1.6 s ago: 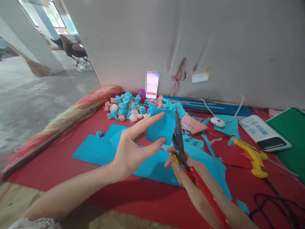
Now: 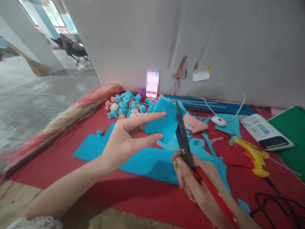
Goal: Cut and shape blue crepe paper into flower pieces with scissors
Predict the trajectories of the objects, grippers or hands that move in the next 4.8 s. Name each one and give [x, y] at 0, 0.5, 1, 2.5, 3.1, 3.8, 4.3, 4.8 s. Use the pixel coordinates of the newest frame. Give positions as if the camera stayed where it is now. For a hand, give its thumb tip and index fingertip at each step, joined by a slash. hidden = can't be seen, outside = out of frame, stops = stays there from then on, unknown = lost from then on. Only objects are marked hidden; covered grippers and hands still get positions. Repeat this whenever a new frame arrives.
large scissors with red and yellow handles: [185, 155] [183, 152] [185, 152] [184, 150] [184, 149] [181, 151] [179, 149] [178, 149]
folded blue crepe paper piece: [163, 120] [164, 122] [168, 126] [167, 128] [165, 123] [163, 122] [159, 123] [161, 129]
left hand: [161, 137]/[162, 115] [163, 136]/[166, 123] [169, 145]/[176, 132] [164, 143]/[172, 134] [156, 134]/[165, 127] [151, 130]/[162, 125] [149, 129]/[157, 125] [148, 135]/[158, 131]
right hand: [176, 156]/[172, 165] [172, 160]/[170, 175] [175, 155]/[171, 168] [175, 155]/[168, 160] [174, 153]/[173, 173] [170, 158]/[165, 165] [169, 152]/[171, 176] [170, 156]/[167, 170]

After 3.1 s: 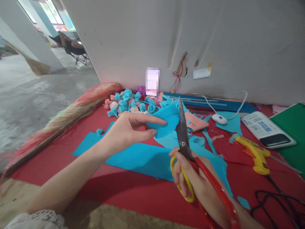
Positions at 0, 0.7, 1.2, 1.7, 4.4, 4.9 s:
large scissors with red and yellow handles: [184, 147] [182, 149] [179, 147] [178, 147] hidden [179, 153]
folded blue crepe paper piece: [165, 121] [163, 120] [159, 121] [160, 127] [154, 125] [156, 128]
left hand: [156, 132]/[165, 125] [150, 128]/[162, 123] [149, 127]/[157, 123] [148, 133]/[158, 129] [164, 133]/[157, 147] [166, 137]/[164, 154]
right hand: [174, 151]/[173, 171] [170, 157]/[165, 163] [169, 150]/[171, 174] [170, 154]/[167, 168] unknown

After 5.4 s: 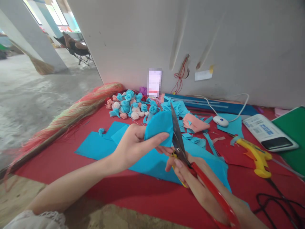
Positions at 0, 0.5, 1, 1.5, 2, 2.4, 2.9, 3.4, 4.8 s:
large scissors with red and yellow handles: [181, 153] [182, 154] [181, 153] [181, 152] [181, 152] [182, 151] [181, 149] [179, 148] [204, 128]
folded blue crepe paper piece: [159, 128] [160, 128] [158, 124] [159, 127] [159, 126] [158, 120] [159, 127] [161, 129] [169, 147]
left hand: [169, 137]/[169, 153] [168, 135]/[170, 152] [164, 130]/[162, 146] [165, 134]/[159, 149] [165, 132]/[157, 148] [160, 125]/[147, 146] [161, 131]/[149, 149] [163, 133]/[150, 150] [167, 151]/[154, 160]
right hand: [173, 157]/[169, 169] [173, 157]/[175, 178] [174, 158]/[177, 184] unknown

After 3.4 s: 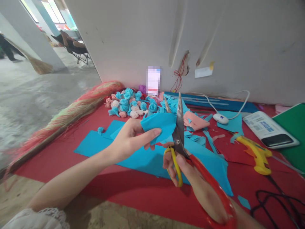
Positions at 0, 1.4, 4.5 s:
large scissors with red and yellow handles: [179, 146] [204, 125] [182, 151]
folded blue crepe paper piece: [160, 127] [168, 145] [158, 136]
left hand: [161, 131]/[148, 148] [166, 149]/[153, 158] [167, 137]/[169, 158]
right hand: [174, 150]/[166, 164] [180, 150]/[182, 135] [175, 160]/[180, 173]

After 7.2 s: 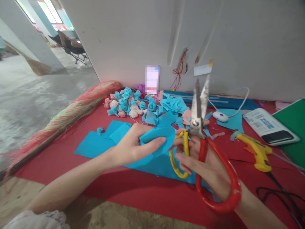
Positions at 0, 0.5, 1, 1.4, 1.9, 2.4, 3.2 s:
large scissors with red and yellow handles: [196, 128] [214, 124] [222, 122] [210, 127] [183, 134] [222, 129] [234, 132]
folded blue crepe paper piece: [159, 138] [178, 153] [175, 149] [175, 145] [171, 168] [172, 150] [177, 152]
left hand: [165, 140]/[145, 150] [171, 149]/[171, 144] [176, 158]/[180, 156] [174, 149]/[179, 134] [169, 167]/[172, 164] [170, 151]/[167, 147] [182, 165]/[185, 168]
right hand: [175, 151]/[174, 143] [188, 146]/[187, 131] [191, 146]/[192, 129] [183, 148]/[183, 132] [175, 164]/[178, 161] [184, 153]/[190, 137] [189, 149]/[196, 139]

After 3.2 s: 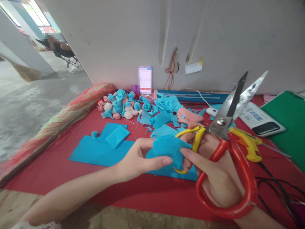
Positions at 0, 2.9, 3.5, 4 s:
large scissors with red and yellow handles: [220, 127] [171, 157] [173, 159] [190, 135]
folded blue crepe paper piece: [169, 151] [149, 125] [147, 126] [146, 142]
left hand: [173, 162]/[177, 166] [146, 135]/[140, 153] [142, 135]/[135, 150] [150, 147]/[152, 151]
right hand: [180, 146]/[187, 136] [165, 167]/[151, 174] [170, 165]/[160, 185] [178, 144]/[182, 176]

